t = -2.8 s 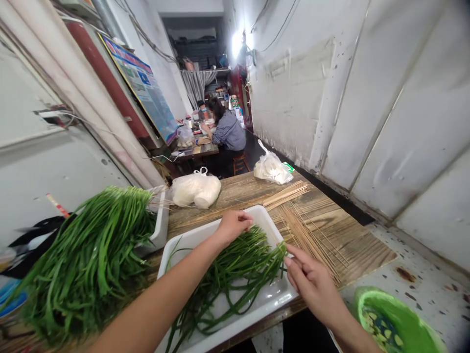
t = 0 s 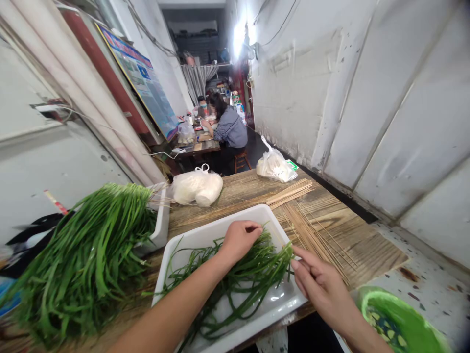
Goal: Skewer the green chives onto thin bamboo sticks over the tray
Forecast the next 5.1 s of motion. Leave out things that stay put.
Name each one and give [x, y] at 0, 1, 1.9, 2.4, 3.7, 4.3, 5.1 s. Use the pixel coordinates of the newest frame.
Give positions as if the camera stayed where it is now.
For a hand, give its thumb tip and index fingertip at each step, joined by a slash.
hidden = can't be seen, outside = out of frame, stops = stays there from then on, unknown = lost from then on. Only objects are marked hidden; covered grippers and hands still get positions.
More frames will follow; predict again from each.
left hand: [263, 229]/[265, 232] [270, 225]/[270, 224] [268, 226]/[269, 223] [267, 227]/[269, 222] [261, 240]/[264, 243] [261, 230]/[262, 234] [262, 227]/[262, 226]
right hand: [292, 263]/[283, 246] [289, 261]/[280, 251] [290, 261]/[279, 253] [289, 260]/[278, 255] [293, 262]/[287, 243] [292, 261]/[286, 243] [289, 260]/[282, 245]

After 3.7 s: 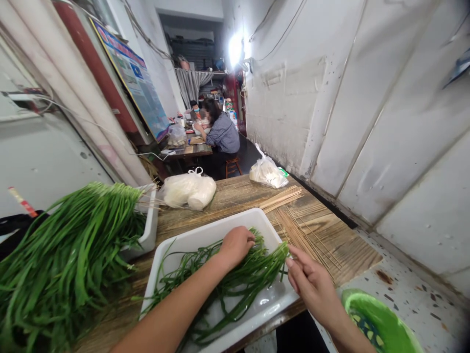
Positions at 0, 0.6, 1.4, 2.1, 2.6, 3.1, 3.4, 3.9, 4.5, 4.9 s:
single green chive stalk: hidden [254, 233] [254, 231] [258, 234] [258, 234] [258, 234] [273, 251] hidden hidden hidden
left hand: [255, 243]/[257, 245] [255, 232]/[256, 236] [257, 228]/[257, 228] [265, 228]/[265, 228] [264, 228]/[265, 229] [266, 229]/[267, 234] [278, 247]/[282, 254] [258, 246]/[257, 249] [255, 237]/[257, 242] [263, 225]/[265, 224]

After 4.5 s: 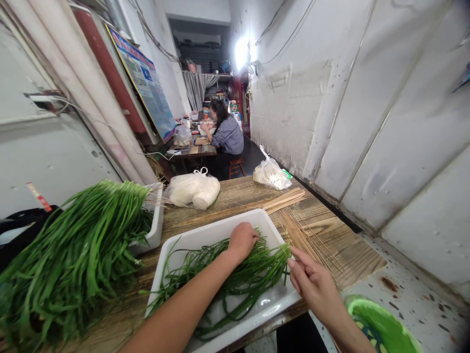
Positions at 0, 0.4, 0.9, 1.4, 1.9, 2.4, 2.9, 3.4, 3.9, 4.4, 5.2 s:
single green chive stalk: hidden [263, 228] [266, 229] [265, 229] [266, 229] [266, 229] [267, 228] [267, 229] [273, 241] hidden hidden
left hand: [257, 238]/[259, 243] [266, 226]/[268, 225] [269, 229]/[269, 225] [269, 228]/[268, 224] [268, 229]/[268, 224] [268, 228]/[269, 224] [268, 228]/[268, 224] [267, 229]/[269, 225] [274, 238]/[280, 235] [249, 232]/[251, 231] [272, 230]/[273, 226]

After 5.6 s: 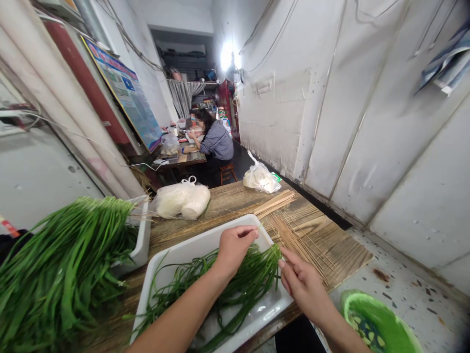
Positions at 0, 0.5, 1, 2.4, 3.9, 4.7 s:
single green chive stalk: [256, 233] [255, 233] [256, 232] [268, 251] hidden hidden
left hand: [260, 233]/[259, 228] [259, 232]/[259, 228] [259, 232]/[259, 227] [262, 248]/[272, 246] [241, 238]/[243, 240] [253, 231]/[255, 231]
right hand: [278, 260]/[271, 247] [276, 263]/[269, 250] [277, 261]/[269, 249] [281, 260]/[271, 248] [279, 261]/[270, 251] [275, 262]/[266, 260]

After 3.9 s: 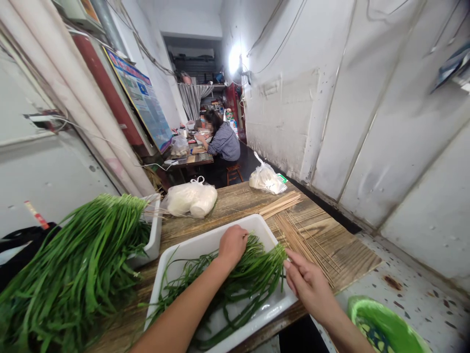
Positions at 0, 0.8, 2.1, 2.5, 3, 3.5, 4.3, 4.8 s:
single green chive stalk: hidden [257, 234] [258, 236] [259, 236] [260, 235] [272, 252] hidden hidden
left hand: [246, 237]/[249, 239] [259, 231]/[261, 231] [263, 232]/[265, 233] [264, 232]/[264, 236] [265, 233]/[266, 239] [277, 250]/[282, 255] [246, 242]/[247, 246] [252, 249]/[254, 253]
right hand: [284, 260]/[274, 251] [280, 261]/[270, 259] [280, 262]/[271, 261] [279, 262]/[271, 263] [281, 260]/[271, 261] [283, 261]/[276, 246] [288, 277]/[277, 258] [287, 275]/[276, 256]

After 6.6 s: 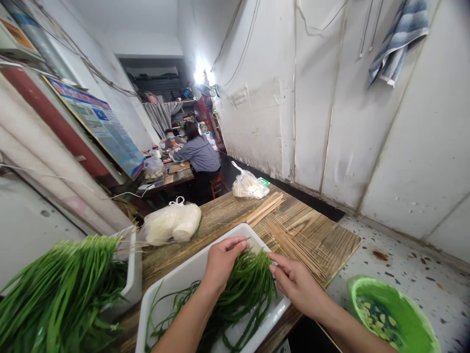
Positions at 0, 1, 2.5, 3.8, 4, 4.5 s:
bamboo skewer with green chives: [257, 279] [256, 281] [258, 280] [201, 191] [195, 207] [189, 253]
single green chive stalk: [245, 244] [244, 246] [253, 251] hidden hidden hidden
left hand: [248, 243]/[248, 238] [247, 244]/[247, 241] [256, 250]/[256, 244] [192, 339]/[210, 313] [181, 294]/[197, 276] [182, 238]/[192, 215]
right hand: [267, 266]/[258, 262] [265, 268]/[257, 265] [267, 263]/[259, 254] [209, 126]/[197, 126] [207, 146]/[195, 145] [198, 204]/[189, 195]

